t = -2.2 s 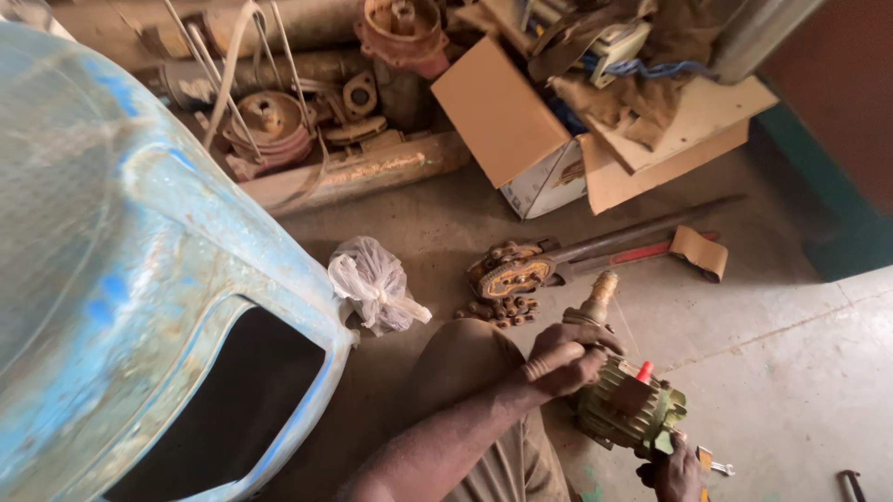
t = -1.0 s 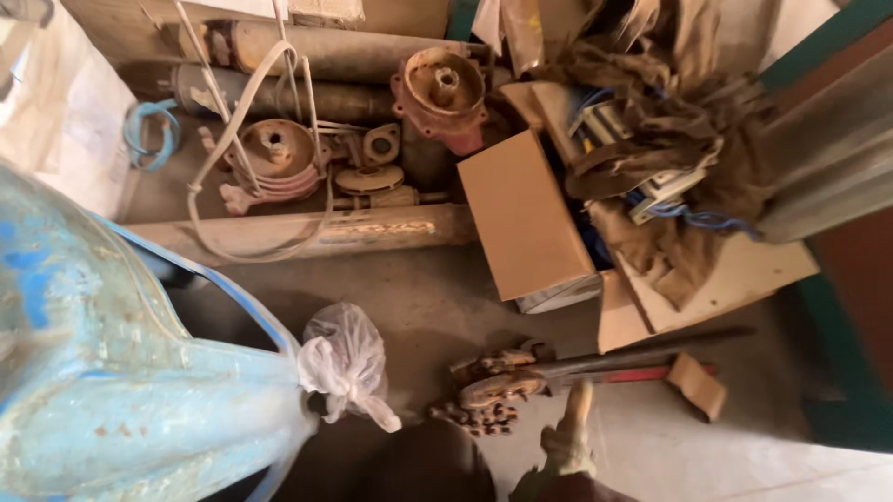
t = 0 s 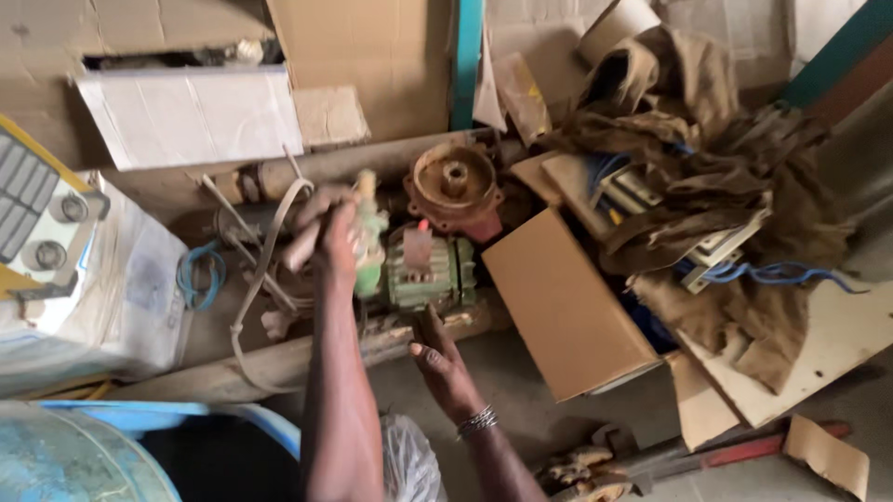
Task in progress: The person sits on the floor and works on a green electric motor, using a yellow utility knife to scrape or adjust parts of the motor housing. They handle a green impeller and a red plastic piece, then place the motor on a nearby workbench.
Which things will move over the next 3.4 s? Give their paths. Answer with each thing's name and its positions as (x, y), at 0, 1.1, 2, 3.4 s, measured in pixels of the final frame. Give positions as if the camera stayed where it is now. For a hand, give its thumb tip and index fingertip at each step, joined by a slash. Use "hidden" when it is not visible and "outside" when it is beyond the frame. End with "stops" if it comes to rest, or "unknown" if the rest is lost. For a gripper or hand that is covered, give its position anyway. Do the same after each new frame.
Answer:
knotted plastic bag of parts: (409, 463) (409, 463) outside outside
left hand: (349, 208)/(354, 204) (530, 460)/(485, 403) outside outside
right hand: (416, 348)/(428, 307) outside outside outside

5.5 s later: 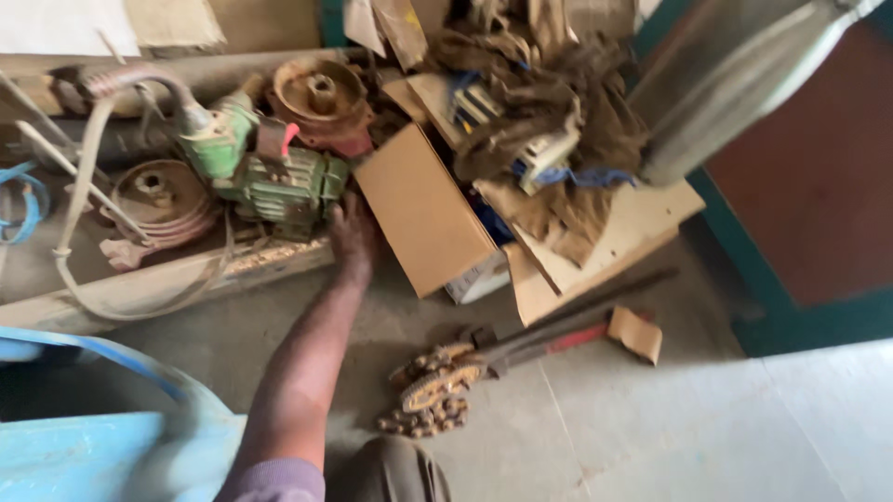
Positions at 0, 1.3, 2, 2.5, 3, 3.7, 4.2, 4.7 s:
yellow utility knife: hidden outside outside (517, 491) outside outside (525, 496) outside
small silver spanner: outside outside outside (492, 464) (521, 470) (523, 480) (514, 463) (510, 460)
long dark metal bolt: outside outside outside outside (631, 430) outside outside (557, 494)
left hand: (375, 207)/(353, 197) (559, 489)/(566, 493) (536, 466)/(541, 473) (511, 471)/(510, 480) (514, 487)/(522, 461) (523, 473)/(530, 462) (509, 440)/(520, 454) (516, 460)/(521, 491)
right hand: (489, 476)/(495, 465) outside outside outside (615, 426)/(618, 409) outside/(535, 496) outside outside

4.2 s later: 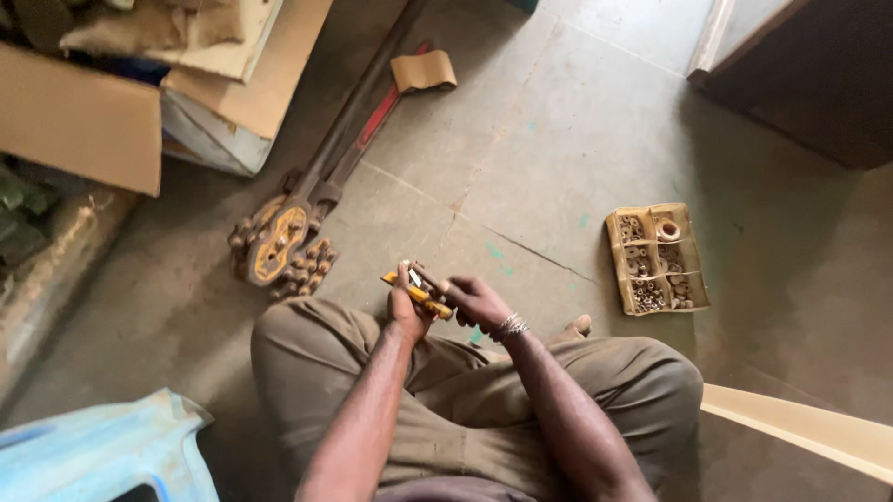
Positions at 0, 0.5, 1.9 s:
yellow utility knife: (420, 296) (438, 315) (430, 291)
long dark metal bolt: (434, 283) (452, 272) (441, 316)
left hand: (403, 266)/(423, 269) (421, 275)/(443, 292) (414, 264)/(433, 275)
right hand: (440, 287)/(437, 296) (443, 306)/(462, 295) (460, 271)/(457, 248)

